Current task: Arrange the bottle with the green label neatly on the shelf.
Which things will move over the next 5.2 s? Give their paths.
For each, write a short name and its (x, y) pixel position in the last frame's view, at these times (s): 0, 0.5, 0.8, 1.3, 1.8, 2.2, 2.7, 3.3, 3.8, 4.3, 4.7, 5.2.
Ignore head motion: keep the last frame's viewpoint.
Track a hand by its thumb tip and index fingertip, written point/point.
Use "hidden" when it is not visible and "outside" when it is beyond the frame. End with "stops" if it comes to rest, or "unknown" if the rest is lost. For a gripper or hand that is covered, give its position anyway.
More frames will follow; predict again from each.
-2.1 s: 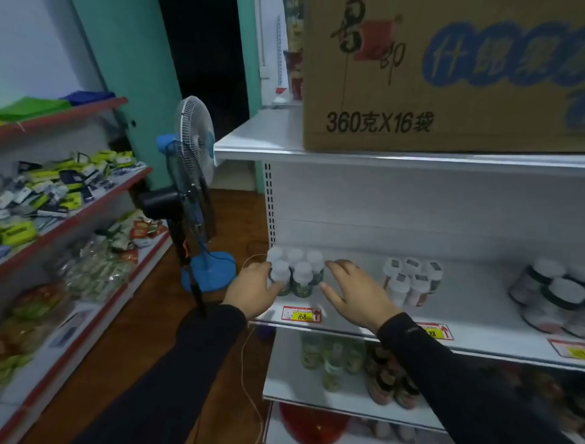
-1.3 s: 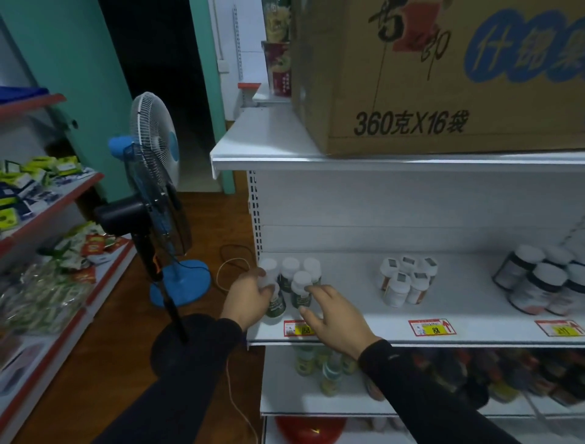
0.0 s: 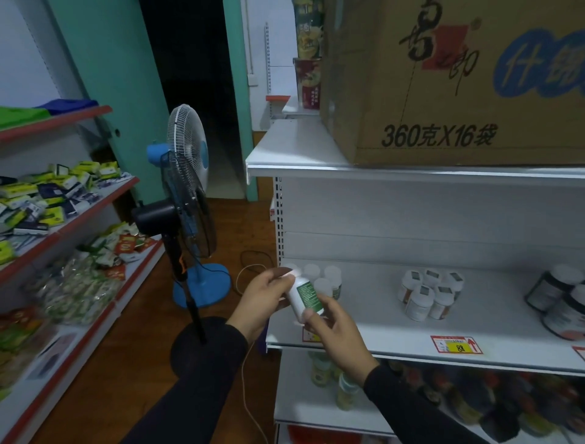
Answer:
left hand: (292, 277)/(294, 271) (291, 275)/(292, 269) (296, 271)/(294, 269) (298, 268)/(294, 265) (295, 269)/(293, 276) (292, 270)/(297, 284) (310, 306)/(306, 275) (310, 299)/(304, 278) (303, 299)/(298, 282) (304, 294)/(297, 277) (329, 285)/(319, 270) (327, 270)/(318, 256)
right hand: (304, 310)/(310, 292) (309, 306)/(309, 294) (304, 315)/(311, 291) (303, 313)/(311, 287) (300, 313)/(302, 290) (298, 321)/(299, 292) (303, 315)/(308, 284) (305, 312)/(311, 289) (337, 315)/(345, 295) (338, 312)/(346, 291) (336, 306)/(341, 287) (339, 304)/(347, 284)

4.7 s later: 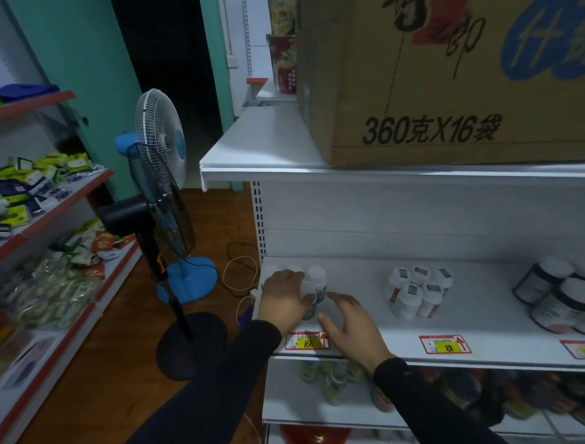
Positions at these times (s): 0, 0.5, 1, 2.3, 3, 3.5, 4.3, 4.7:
left hand: (312, 290)/(302, 272) (309, 274)/(299, 259) (308, 261)/(302, 258) (304, 260)/(302, 260) (303, 262)/(302, 260) (300, 256)/(302, 259) (299, 263)/(298, 271) (300, 260)/(298, 279)
right hand: (319, 313)/(325, 291) (322, 311)/(331, 287) (304, 311)/(316, 286) (303, 312)/(316, 286) (310, 308)/(315, 292) (307, 310)/(312, 289) (305, 311)/(305, 291) (297, 329)/(302, 293)

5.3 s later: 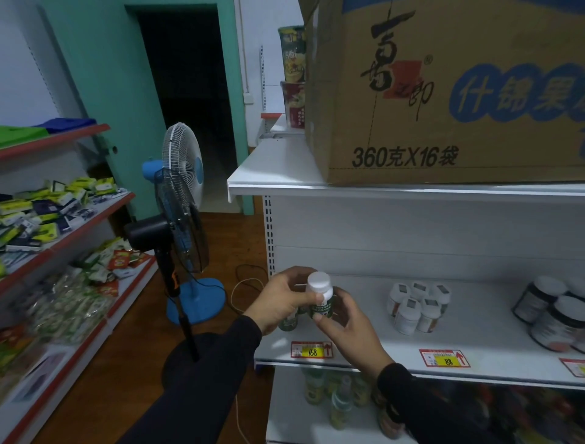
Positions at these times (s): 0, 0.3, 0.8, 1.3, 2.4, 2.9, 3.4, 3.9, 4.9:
white bottle with green label: (319, 295) (321, 303) (319, 312) (318, 318) (312, 316) (309, 320) stops
white bottle with green label: hidden hidden (276, 288) (276, 288) (276, 288) (282, 283) (275, 263) (290, 279) (303, 284)
left hand: (323, 298)/(320, 275) (324, 308)/(324, 284) (280, 305)/(275, 293) (286, 338)/(268, 318) (273, 285)/(271, 287) (283, 280)/(277, 283) (265, 240)/(267, 241) (281, 248)/(284, 255) (294, 267)/(292, 265)
right hand: (314, 316)/(322, 289) (310, 315)/(320, 288) (306, 318)/(314, 296) (304, 321)/(312, 303) (313, 302)/(322, 287) (318, 301)/(324, 286) (295, 286)/(304, 267) (287, 298)/(298, 275) (304, 299)/(312, 278)

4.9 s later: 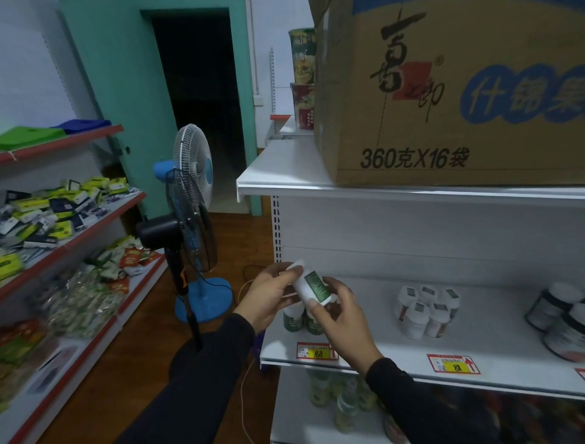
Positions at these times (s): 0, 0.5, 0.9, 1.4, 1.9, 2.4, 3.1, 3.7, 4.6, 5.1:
white bottle with green label: (310, 285) (309, 287) (308, 286) (308, 286) (301, 290) (317, 293) (303, 280) (282, 281) (288, 285) (288, 285)
left hand: (301, 268)/(299, 265) (302, 266)/(301, 266) (298, 257)/(301, 263) (303, 270)/(300, 274) (298, 267)/(302, 283) (318, 307)/(320, 276) (307, 275)/(302, 262) (288, 280)/(283, 274) (299, 274)/(292, 263) (314, 284)/(308, 270)
right hand: (310, 300)/(319, 279) (317, 298)/(317, 285) (314, 301)/(315, 283) (311, 299)/(309, 284) (295, 318)/(302, 289) (308, 311)/(317, 280) (313, 299)/(322, 277) (332, 321)/(347, 302) (334, 331)/(347, 325) (334, 329)/(346, 327)

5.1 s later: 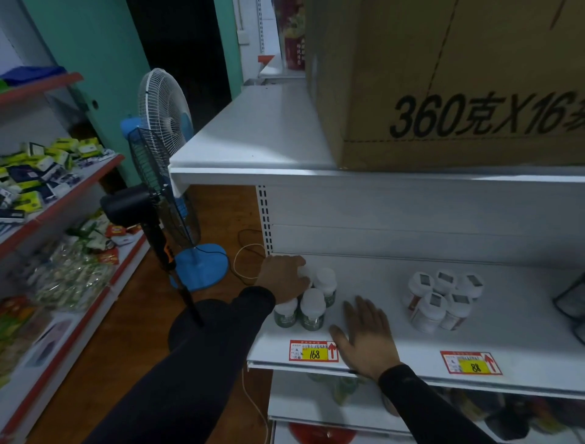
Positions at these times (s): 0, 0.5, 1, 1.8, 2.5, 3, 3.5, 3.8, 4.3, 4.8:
white bottle with green label: (304, 276) (294, 257) (313, 289) (321, 292) (323, 290) (327, 287) (324, 288) (319, 288) (337, 296) (339, 295)
left hand: (308, 273)/(302, 254) (290, 235)/(286, 229) (309, 251)/(312, 264) (314, 259)/(310, 258) (317, 262)/(315, 258) (311, 253)/(312, 258) (315, 254)/(316, 268) (312, 253)/(319, 272) (340, 310)/(342, 274) (343, 291)/(340, 265)
right hand: (333, 323)/(346, 316) (342, 301)/(350, 287) (304, 313)/(325, 270) (313, 315)/(329, 277) (326, 308)/(331, 290) (334, 303)/(332, 283) (320, 315)/(322, 290) (312, 323)/(321, 288) (324, 318)/(333, 280) (327, 310)/(331, 281)

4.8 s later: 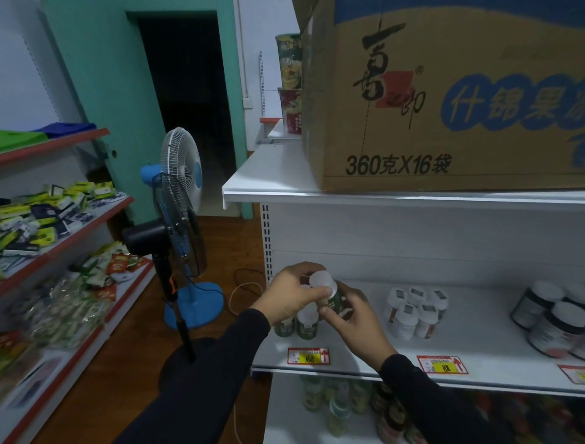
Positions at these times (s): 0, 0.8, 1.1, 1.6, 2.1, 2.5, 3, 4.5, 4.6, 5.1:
white bottle with green label: (327, 292) (300, 274) (300, 290) (301, 295) hidden hidden hidden hidden hidden hidden
white bottle with green label: hidden (319, 301) (319, 301) (319, 301) (320, 302) (330, 287) (331, 290) (327, 283) stops
left hand: (331, 288)/(328, 269) (303, 268)/(303, 255) (304, 283)/(304, 271) (302, 286)/(303, 280) (324, 294)/(320, 278) (328, 272)/(324, 274) (328, 265)/(333, 272) (324, 260)/(324, 259) stops
right hand: (319, 305)/(322, 284) (328, 323)/(343, 308) (325, 334)/(340, 313) (323, 340)/(337, 319) (323, 340)/(337, 321) (332, 329)/(342, 314) (333, 300)/(337, 287) (329, 298)/(335, 279) stops

